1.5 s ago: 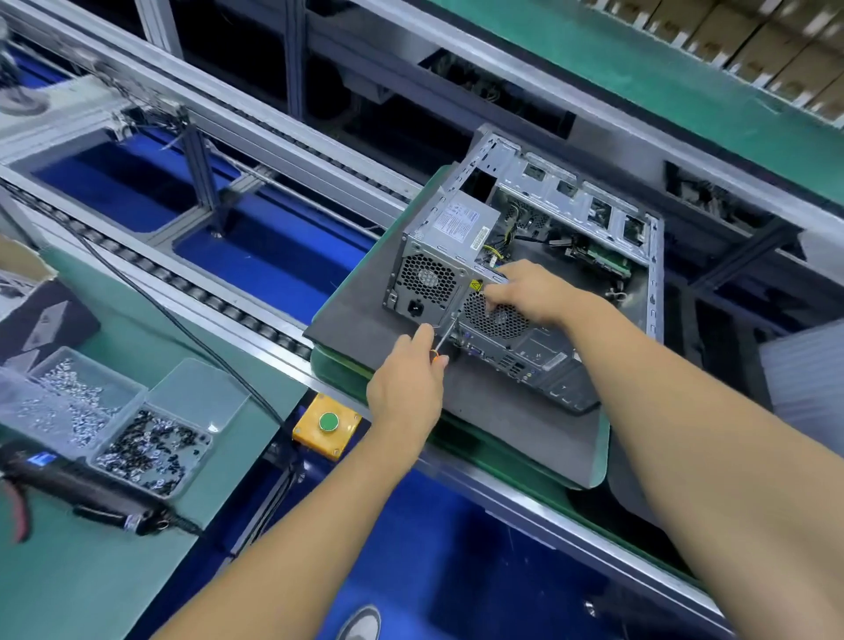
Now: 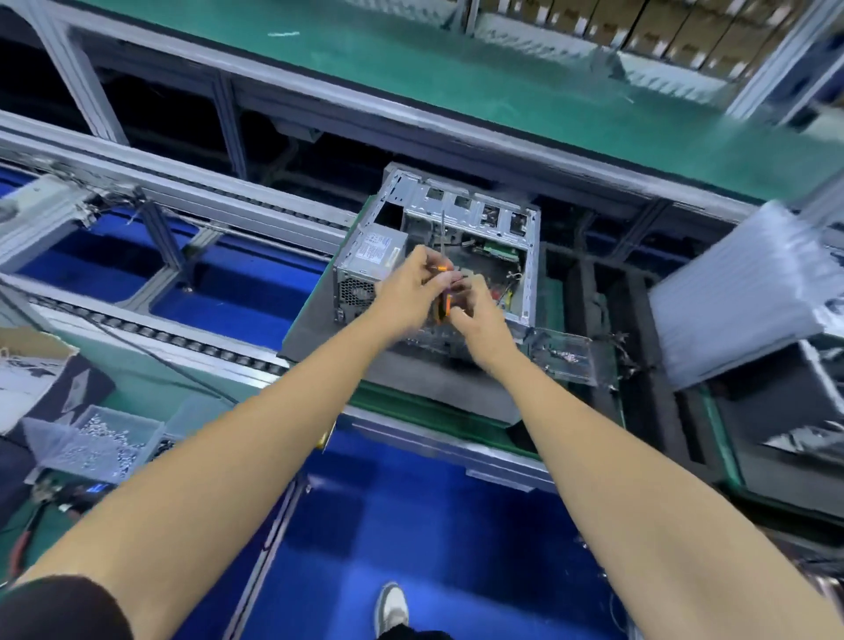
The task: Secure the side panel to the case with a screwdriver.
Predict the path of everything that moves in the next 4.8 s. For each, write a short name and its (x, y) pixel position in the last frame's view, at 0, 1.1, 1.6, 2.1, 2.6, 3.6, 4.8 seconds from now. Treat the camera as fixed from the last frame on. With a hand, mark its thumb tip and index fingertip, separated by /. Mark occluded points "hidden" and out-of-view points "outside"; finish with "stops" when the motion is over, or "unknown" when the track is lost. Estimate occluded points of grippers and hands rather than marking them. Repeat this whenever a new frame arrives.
orange and black screwdriver: (446, 301) (602, 339) (595, 341) (595, 339) (593, 343) stops
left hand: (452, 273)/(449, 271) (540, 350)/(549, 355) (546, 352)/(550, 358) (541, 357)/(549, 353) (529, 370)/(533, 365) stops
right hand: (452, 312)/(453, 297) (604, 355)/(601, 357) (599, 356)/(593, 358) (599, 354)/(595, 357) (597, 359)/(592, 358) stops

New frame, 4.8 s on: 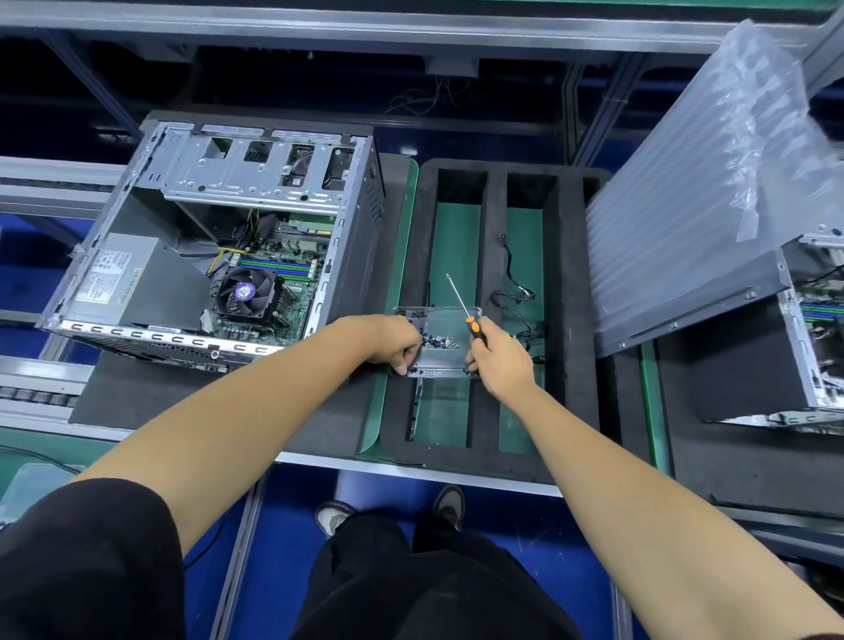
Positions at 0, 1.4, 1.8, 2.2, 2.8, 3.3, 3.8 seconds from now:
left hand: (398, 370)/(399, 361) (425, 345)/(431, 331) (421, 350)/(421, 330) (430, 354)/(425, 338) (435, 352)/(430, 346) (420, 324)/(424, 322) (417, 321)/(439, 318)

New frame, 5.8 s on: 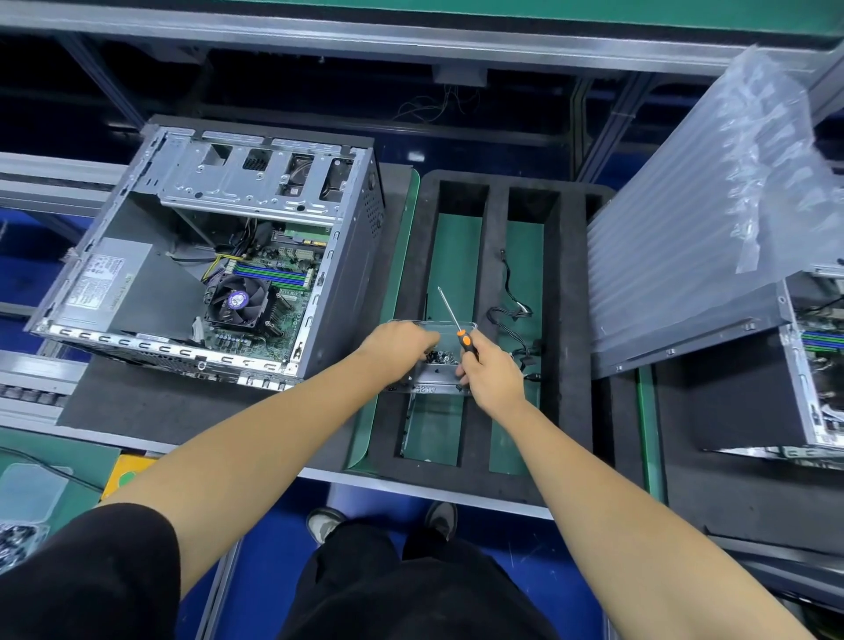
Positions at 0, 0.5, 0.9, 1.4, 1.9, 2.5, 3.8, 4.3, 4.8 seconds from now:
orange and black screwdriver: (462, 335) (464, 334) (466, 331) (466, 331) (467, 333) (464, 332) (441, 296) (332, 294) (119, 351)
small silver screw: hidden hidden hidden hidden hidden hidden (394, 243) (265, 249) (53, 311)
left hand: (413, 346)/(419, 346) (412, 322)/(411, 324) (421, 320)/(415, 314) (442, 345)/(437, 337) (421, 307)/(418, 323) (405, 324)/(399, 330) (381, 258)/(382, 256) (255, 249)/(262, 255) (46, 301)/(41, 318)
right hand: (471, 357)/(463, 358) (470, 355)/(461, 359) (470, 354)/(460, 356) (470, 352)/(460, 356) (472, 353)/(462, 356) (471, 352)/(460, 356) (455, 314)/(450, 328) (356, 318)/(352, 331) (137, 376)/(142, 390)

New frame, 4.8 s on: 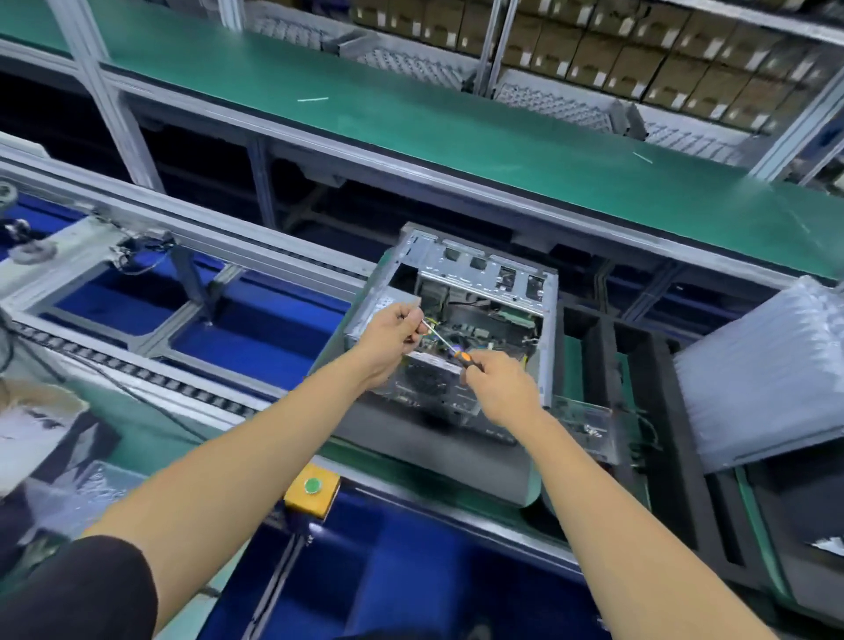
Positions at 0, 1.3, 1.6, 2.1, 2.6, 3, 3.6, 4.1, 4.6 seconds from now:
orange and black screwdriver: (462, 355) (379, 404) (380, 402) (377, 402) (378, 400) stops
small silver screw: (423, 321) hidden hidden hidden hidden (394, 356) (393, 355) hidden hidden
left hand: (417, 314)/(419, 323) (397, 358)/(401, 363) (398, 355)/(401, 369) (396, 356)/(400, 368) (395, 347)/(401, 367) (387, 369)/(395, 388) (391, 366)/(394, 387) (397, 366)/(387, 386) (398, 367)/(383, 384)
right hand: (469, 374)/(467, 385) (372, 422)/(371, 428) (373, 424)/(374, 428) (366, 424)/(370, 422) (370, 418)/(367, 422) (368, 416)/(368, 421) (373, 412)/(359, 413) (371, 409)/(356, 410) (375, 413)/(367, 419)

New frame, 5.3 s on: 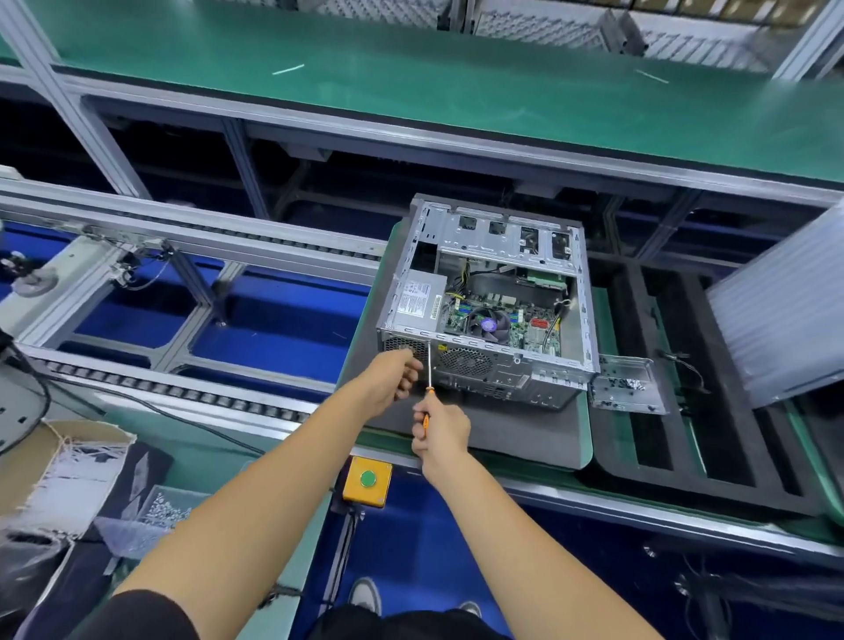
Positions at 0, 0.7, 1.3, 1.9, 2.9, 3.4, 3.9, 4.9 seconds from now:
orange and black screwdriver: (430, 391) (427, 390) (424, 405) (412, 409) (412, 397) (395, 395) (390, 389) (388, 384)
small silver screw: hidden hidden hidden (387, 362) (381, 362) hidden hidden (390, 337)
left hand: (412, 362)/(421, 370) (404, 363)/(405, 370) (387, 365)/(406, 371) (375, 364)/(385, 365) (375, 354)/(383, 365) (379, 339)/(395, 354) (387, 336)/(401, 353) (380, 337)/(395, 349)
right hand: (422, 403)/(418, 413) (421, 399)/(414, 406) (424, 422)/(423, 422) (419, 421)/(424, 427) (418, 403)/(425, 412) (397, 409)/(395, 414) (389, 402)/(389, 408) (378, 400)/(378, 404)

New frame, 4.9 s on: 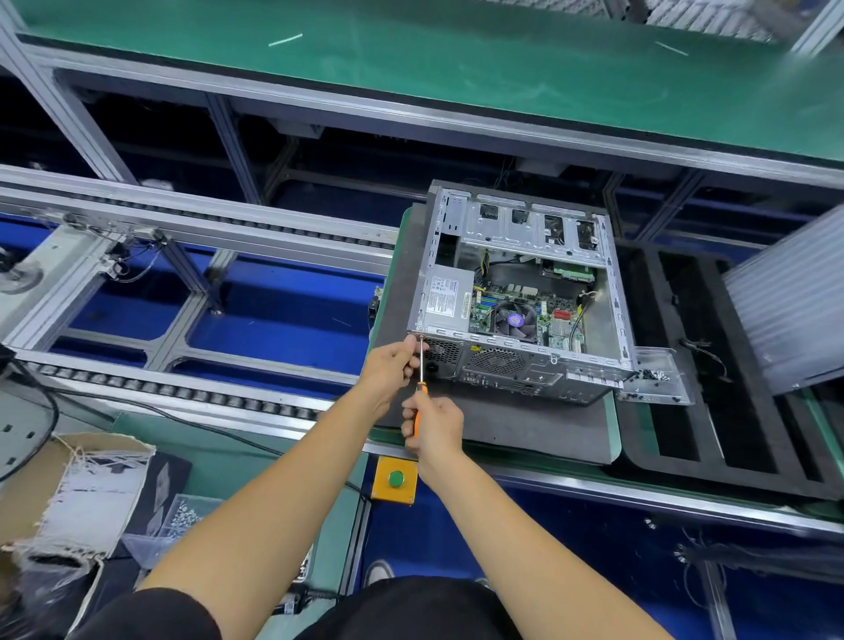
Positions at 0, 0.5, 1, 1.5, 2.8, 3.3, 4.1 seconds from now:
orange and black screwdriver: (422, 387) (423, 386) (420, 388) (424, 387) (418, 386) (423, 389) (426, 404)
left hand: (410, 337)/(424, 349) (397, 358)/(413, 355) (400, 352)/(406, 358) (404, 358)/(405, 354) (406, 361)/(410, 359) (415, 345)/(419, 344) (412, 349)/(414, 346)
right hand: (412, 404)/(412, 409) (417, 403)/(408, 407) (414, 401)/(402, 407) (417, 398)/(408, 406) (400, 401)/(403, 404) (410, 400)/(412, 405) (419, 417)/(429, 422)

